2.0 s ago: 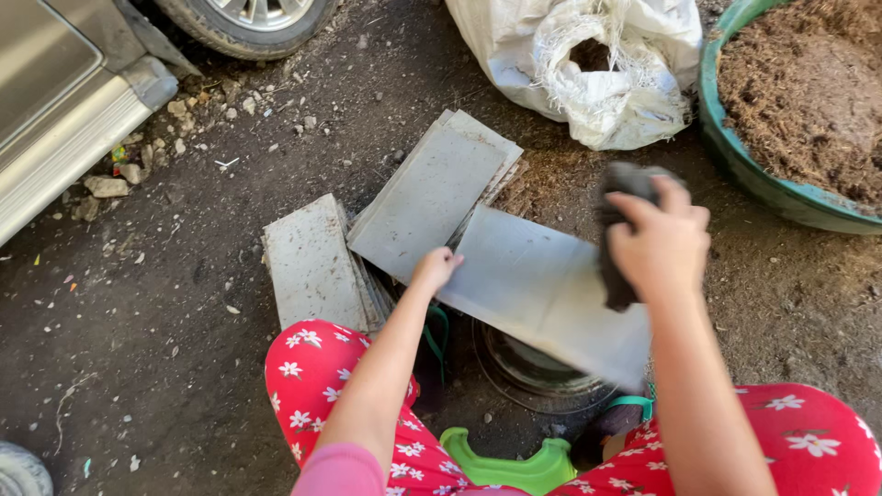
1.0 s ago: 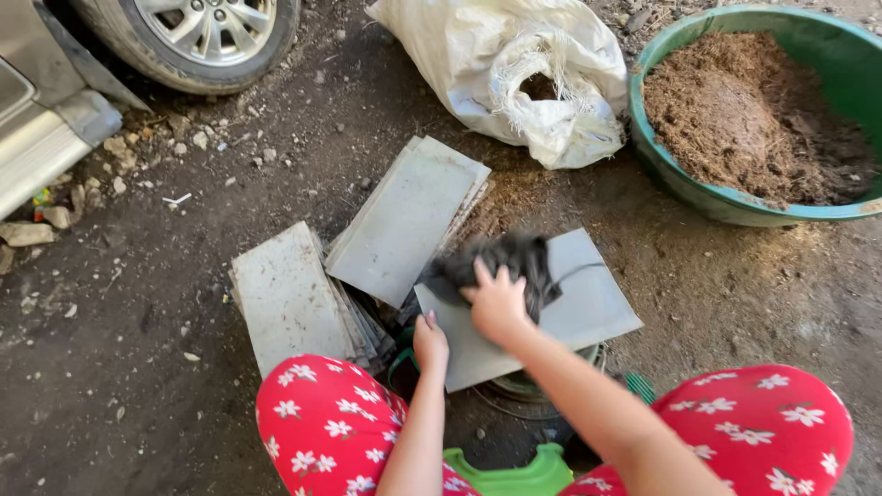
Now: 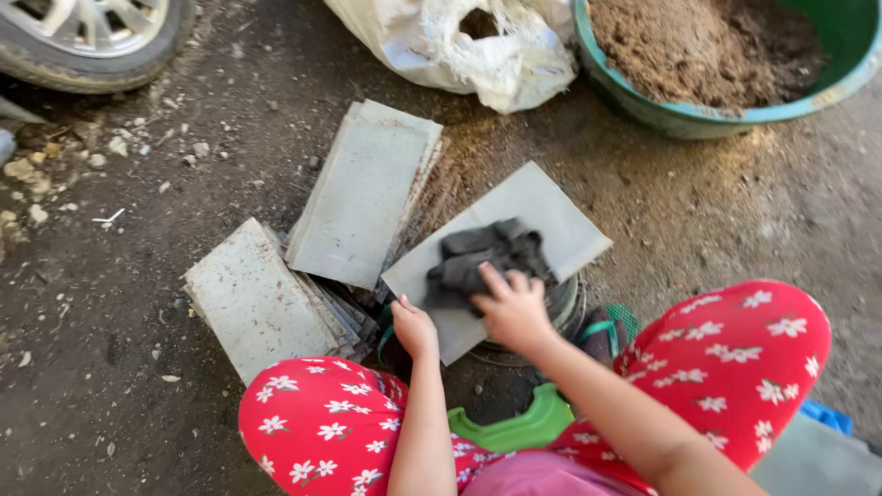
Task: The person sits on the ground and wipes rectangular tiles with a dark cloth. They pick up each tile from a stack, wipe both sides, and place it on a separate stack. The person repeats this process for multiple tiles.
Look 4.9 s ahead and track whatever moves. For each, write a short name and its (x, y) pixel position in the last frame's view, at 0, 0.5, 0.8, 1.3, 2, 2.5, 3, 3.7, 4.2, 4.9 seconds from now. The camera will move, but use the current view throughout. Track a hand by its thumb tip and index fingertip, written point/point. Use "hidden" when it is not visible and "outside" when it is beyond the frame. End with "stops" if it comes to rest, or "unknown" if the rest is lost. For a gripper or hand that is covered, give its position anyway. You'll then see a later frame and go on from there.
dark cloth: (485, 262) (653, 230) (656, 159) (613, 139) (650, 194) (573, 190) (461, 282) (445, 266) (484, 218) (429, 220)
gray tile with yellowish stains: (496, 259) (492, 248) (500, 210) (494, 229) (499, 253) (488, 254) (510, 257) (523, 255) (528, 270) (521, 272)
left hand: (404, 292)/(410, 300) (403, 257)/(405, 256) (408, 221)/(403, 211) (407, 255)/(405, 247) (467, 338)/(482, 328) (475, 320)/(466, 314) (474, 341)/(458, 320) (456, 318)/(446, 305) (461, 326)/(453, 314) (461, 328)/(453, 316)
right hand: (492, 315)/(477, 298) (661, 194)/(666, 175) (661, 163)/(662, 133) (611, 169)/(593, 156) (680, 167)/(681, 140) (618, 176)/(599, 151) (473, 307)/(455, 285) (457, 293)/(440, 276) (472, 243)/(459, 228) (422, 245)/(419, 230)

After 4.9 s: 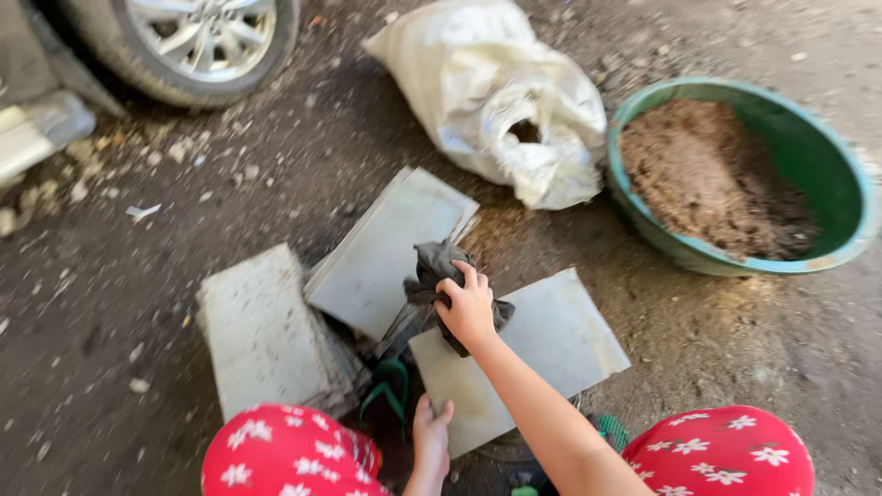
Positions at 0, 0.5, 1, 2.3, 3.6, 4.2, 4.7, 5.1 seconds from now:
dark cloth: (448, 287) (538, 301) (511, 301) (644, 326) (590, 289) (564, 279) (469, 338) (636, 320)
gray tile with yellowish stains: (521, 358) (506, 364) (510, 356) (507, 337) (483, 354) (491, 357) (500, 345) (504, 348)
left hand: (449, 401)/(444, 387) (444, 398)/(441, 387) (442, 394)/(439, 382) (508, 465)/(513, 460) (412, 322)/(391, 325) (421, 358)/(399, 361) (413, 354)/(394, 353) (425, 353)/(404, 355)
right hand: (436, 309)/(437, 294) (524, 316)/(515, 299) (511, 322)/(496, 313) (640, 314)/(643, 297) (583, 302)/(584, 277) (549, 293)/(547, 281) (458, 359)/(444, 338) (609, 328)/(609, 309)

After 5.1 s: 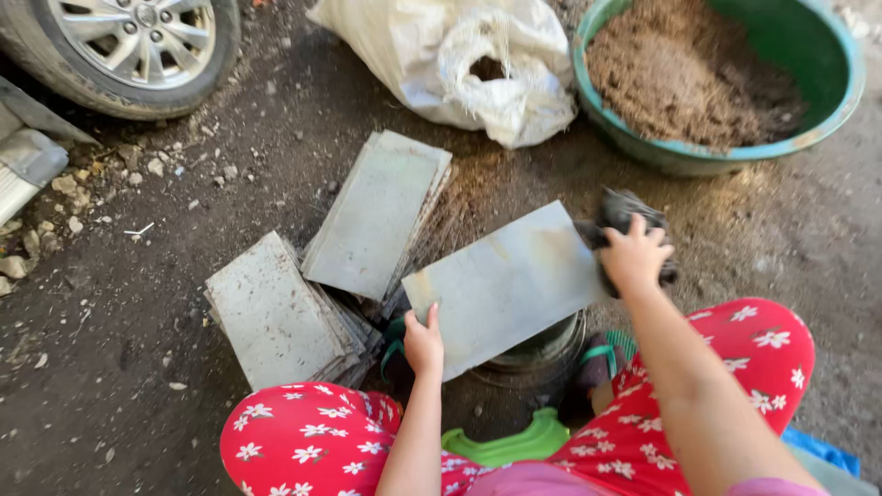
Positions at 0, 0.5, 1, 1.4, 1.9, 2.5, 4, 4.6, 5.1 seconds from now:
dark cloth: (627, 234) (487, 314) (530, 226) (558, 223) (496, 188) (592, 238) (526, 281) stops
gray tile with yellowish stains: (507, 289) (497, 286) (511, 292) (510, 304) (511, 269) (415, 258) outside (772, 454) (772, 454)
left hand: (431, 308)/(413, 315) (416, 314)/(415, 323) (429, 310)/(427, 317) (426, 317)/(424, 325) (414, 283)/(409, 278) (314, 318)/(314, 315) (341, 265)/(322, 237) (348, 254)/(337, 248) (376, 288)/(374, 285)
right hand: (602, 248)/(599, 230) (489, 348)/(475, 337) (525, 262)/(508, 253) (533, 239)/(519, 229) (504, 222)/(474, 205) (594, 239)/(588, 222) outside (745, 356)/(760, 334) (519, 300)/(512, 276)

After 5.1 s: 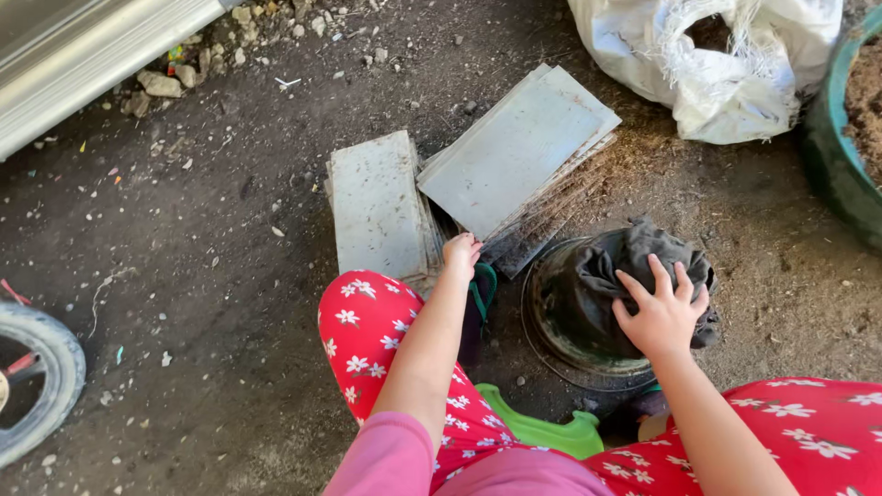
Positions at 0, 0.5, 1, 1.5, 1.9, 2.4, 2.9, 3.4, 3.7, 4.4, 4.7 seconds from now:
dark cloth: (641, 282) (650, 281) (741, 222) (555, 298) (835, 249) (566, 268) (663, 230) (735, 283) (875, 232) (651, 205) (585, 230)
gray rectangular tile: (517, 152) (512, 148) (555, 195) (634, 291) (623, 292) (633, 291) (612, 299) (604, 287) (614, 284) (632, 288) (638, 290)
left hand: (473, 225)/(471, 221) (476, 205)/(467, 202) (486, 246)/(482, 238) (521, 333)/(520, 318) (524, 327)/(523, 318) (513, 293)/(515, 283) (510, 290)/(521, 288) (510, 283)/(519, 282) (520, 297)/(511, 291) (536, 330)/(533, 316) (500, 290)/(514, 287)
right hand: (614, 303)/(620, 275) (618, 303)/(621, 273) (739, 229)/(751, 203) (534, 321)/(523, 299) (779, 231)/(783, 209) (554, 282)/(545, 259) (644, 270)/(633, 242) (713, 313)/(707, 287) (819, 254)/(830, 222) (613, 209)/(605, 199) (581, 253)/(566, 228)

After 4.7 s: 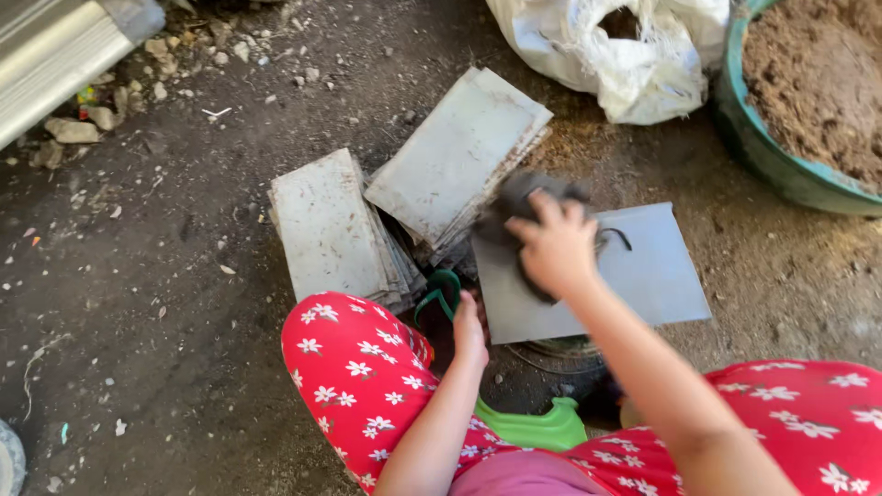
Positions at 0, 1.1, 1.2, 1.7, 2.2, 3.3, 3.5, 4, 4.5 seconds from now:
dark cloth: (535, 223) (510, 244) (528, 246) (521, 273) (771, 246) (579, 197) (643, 195) (556, 176) (716, 242)
gray rectangular tile: (593, 273) (597, 271) (600, 273) (592, 267) (556, 245) (606, 247) (626, 250) (615, 243) (575, 235)
left hand: (465, 292)/(479, 287) (461, 233)/(482, 240) (458, 233)/(476, 236) (485, 241)/(494, 238) (460, 213)/(465, 212) (488, 229)/(489, 222) (511, 238)/(509, 232) (493, 231)/(492, 227) (467, 221)/(473, 216)
right hand: (535, 246)/(518, 224) (503, 269)/(488, 243) (519, 261)/(508, 236) (496, 313)/(491, 290) (734, 233)/(742, 205) (574, 230)/(557, 210) (628, 224)/(615, 203) (563, 215)/(556, 205) (762, 205)/(753, 188)

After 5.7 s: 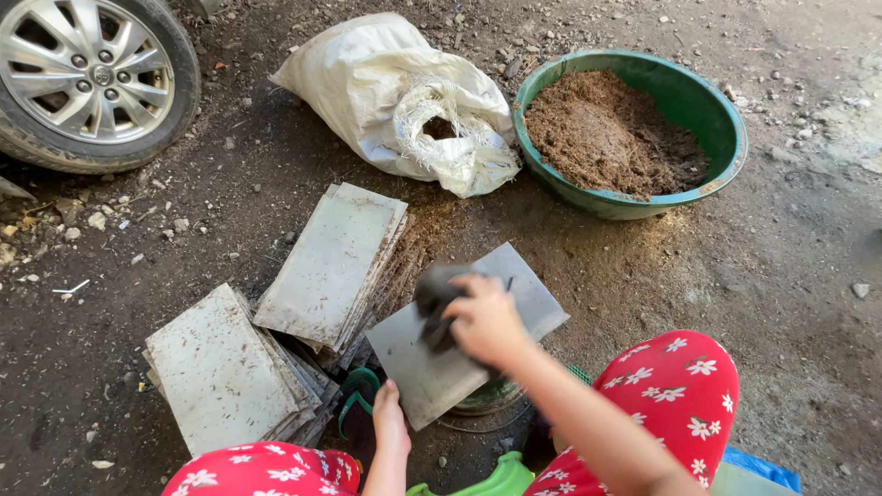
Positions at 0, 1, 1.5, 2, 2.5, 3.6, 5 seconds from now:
dark cloth: (452, 306) (495, 226) (521, 258) (428, 318) (584, 278) (509, 288) (441, 331)
gray rectangular tile: (466, 335) (464, 341) (470, 344) (468, 331) (454, 346) (434, 327) (493, 326)
left hand: (389, 379)/(399, 373) (393, 368)/(397, 363) (403, 377)/(407, 371) (402, 371)/(401, 360) (412, 397)/(418, 395) (379, 297)/(380, 295) (413, 373)/(414, 362)
right hand: (464, 323)/(451, 318) (492, 257)/(474, 242) (514, 269)/(504, 260) (442, 343)/(424, 337) (563, 279)/(553, 262) (520, 288)/(509, 267) (430, 370)/(411, 352)

